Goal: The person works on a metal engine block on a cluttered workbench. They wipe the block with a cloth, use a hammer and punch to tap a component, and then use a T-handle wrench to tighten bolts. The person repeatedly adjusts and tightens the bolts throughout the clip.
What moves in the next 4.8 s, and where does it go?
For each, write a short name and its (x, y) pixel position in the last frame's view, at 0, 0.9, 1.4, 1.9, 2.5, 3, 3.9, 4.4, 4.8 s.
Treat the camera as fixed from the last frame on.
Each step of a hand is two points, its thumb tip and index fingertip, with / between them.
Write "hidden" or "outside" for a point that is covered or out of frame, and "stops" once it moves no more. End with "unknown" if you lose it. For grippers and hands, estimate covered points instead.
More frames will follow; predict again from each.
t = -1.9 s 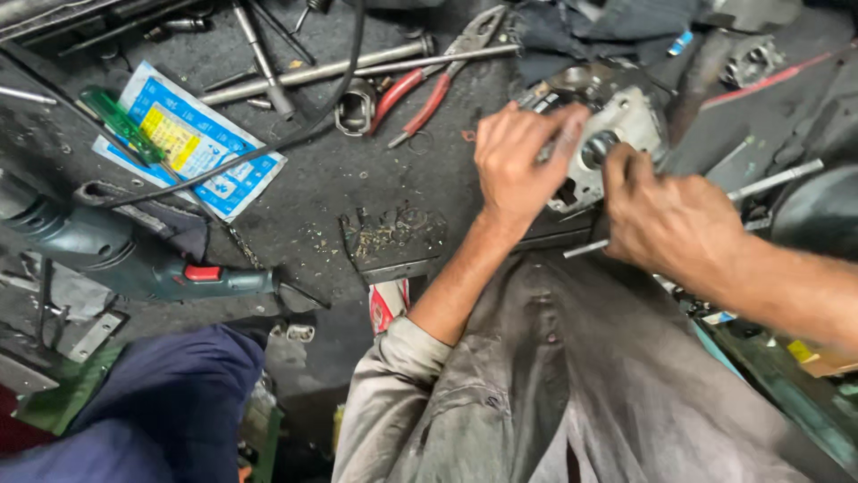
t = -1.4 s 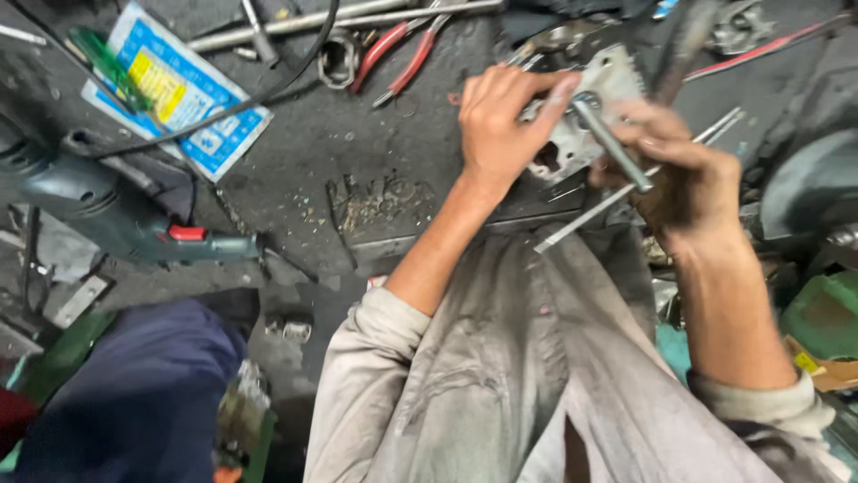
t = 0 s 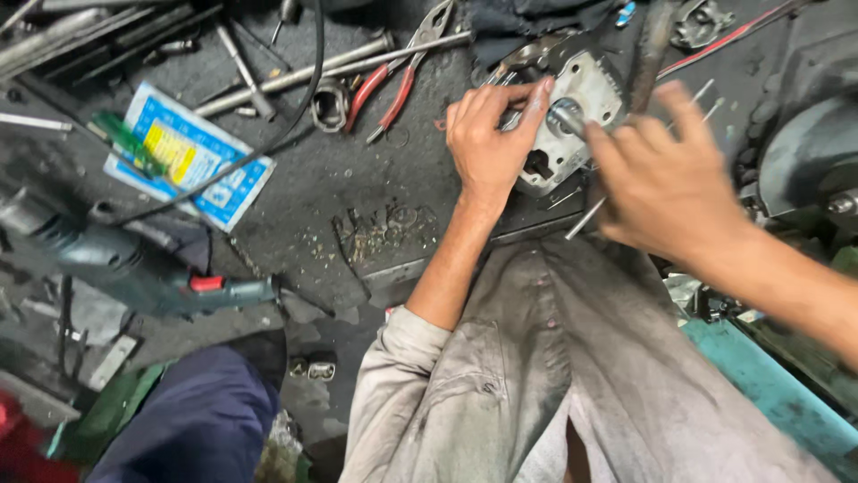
metal engine cylinder head: (556, 114) (559, 110) (553, 90) (562, 97) (559, 85) (540, 81) (528, 95) stops
steel T-handle wrench: (587, 137) (614, 148) (590, 135) (609, 137) (594, 120) (591, 112) (691, 117) (679, 89) (679, 89)
dark grey cloth: (536, 20) (536, 20) (536, 20) (536, 20) (536, 20) (536, 20) (536, 20) outside (642, 323)
left hand: (548, 91)/(533, 95) (551, 84)/(537, 88) (528, 69)/(515, 77) (545, 70)/(529, 79) (538, 64)/(520, 75) (527, 53)/(510, 62) (484, 14)/outside (484, 20)/(464, 9) (663, 350)/(652, 316)
right hand: (614, 201)/(598, 126) (664, 174)/(684, 95) (581, 176)/(588, 103) (681, 123)/(684, 84) (593, 166)/(594, 98) (619, 92)/(566, 94) (674, 164)/(692, 133) (681, 172)/(685, 155) (676, 317)/(681, 265)

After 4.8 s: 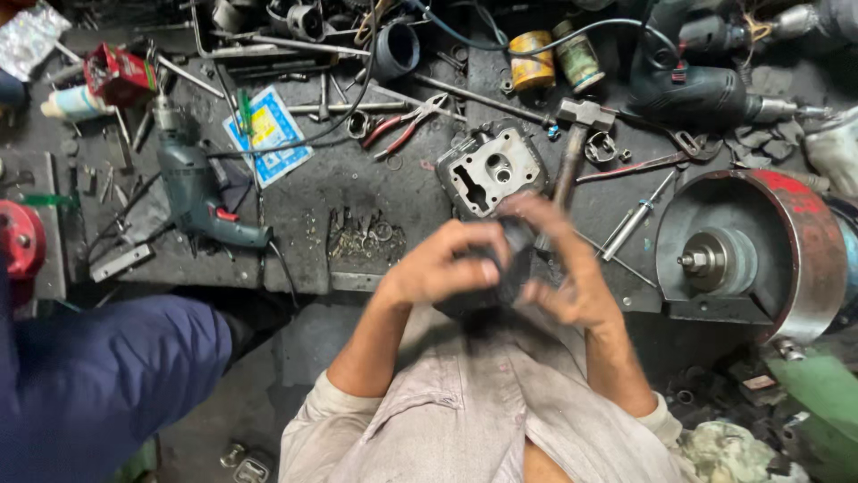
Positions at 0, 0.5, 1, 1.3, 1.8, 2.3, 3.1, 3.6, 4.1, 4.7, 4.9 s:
metal engine cylinder head: (493, 170) (493, 170) (469, 161) (472, 165) (474, 164) (474, 157) (478, 161) (466, 156) (496, 160) stops
dark grey cloth: (493, 275) (529, 237) (501, 150) (514, 203) (498, 206) (476, 196) (523, 200) (498, 178) (399, 141) (412, 78) (412, 78)
left hand: (486, 265)/(493, 257) (427, 241)/(432, 223) (458, 219)/(431, 158) (459, 221)/(432, 162) (447, 212)/(432, 159) (449, 215)/(436, 158) (458, 219)/(438, 159) (457, 198)/(438, 158) (407, 147)/(398, 124) (476, 155)/(468, 131) (473, 166)/(465, 139)
right hand: (523, 283)/(523, 229) (558, 269)/(541, 210) (492, 190)/(484, 161) (513, 174)/(501, 151) (502, 169)/(495, 149) (489, 169)/(480, 154) (531, 176)/(526, 146) (493, 185)/(484, 159) (512, 201)/(505, 202) (512, 241)/(509, 221) (494, 216)/(506, 200)

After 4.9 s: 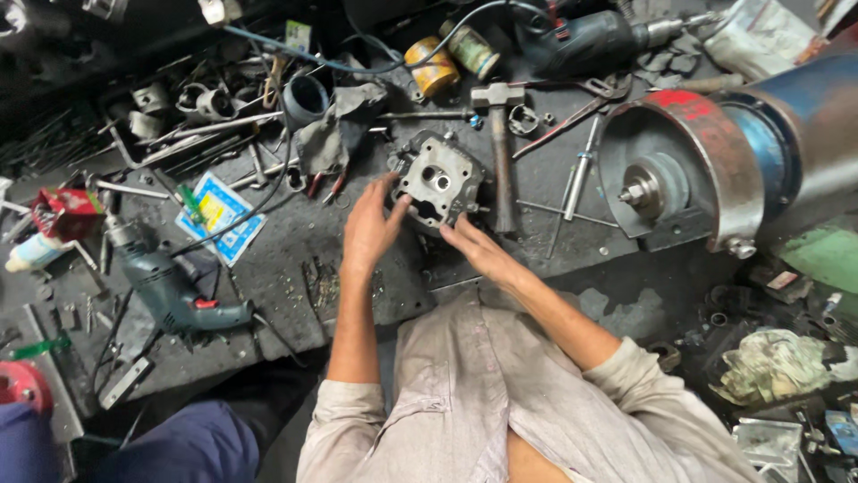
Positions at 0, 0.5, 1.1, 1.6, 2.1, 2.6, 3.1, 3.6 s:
metal engine cylinder head: (437, 181) (416, 173) (425, 177) (431, 181) (437, 178) (439, 182) (442, 188) (441, 191)
thin metal rod: hidden hidden hidden (516, 151) (480, 181) (462, 171) (465, 181) (445, 189)
left hand: (408, 197)/(393, 176) (397, 214)/(374, 194) (422, 235)/(386, 171) (479, 239)/(438, 197) (438, 228)/(388, 187) (441, 229)/(397, 192) (448, 237)/(403, 208) (451, 239)/(405, 212)
right hand: (446, 234)/(456, 214) (439, 224)/(452, 194) (462, 112)/(465, 108) (513, 157)/(537, 150) (482, 180)/(495, 161) (473, 160)/(484, 150) (481, 170)/(493, 162) (446, 188)/(452, 179)

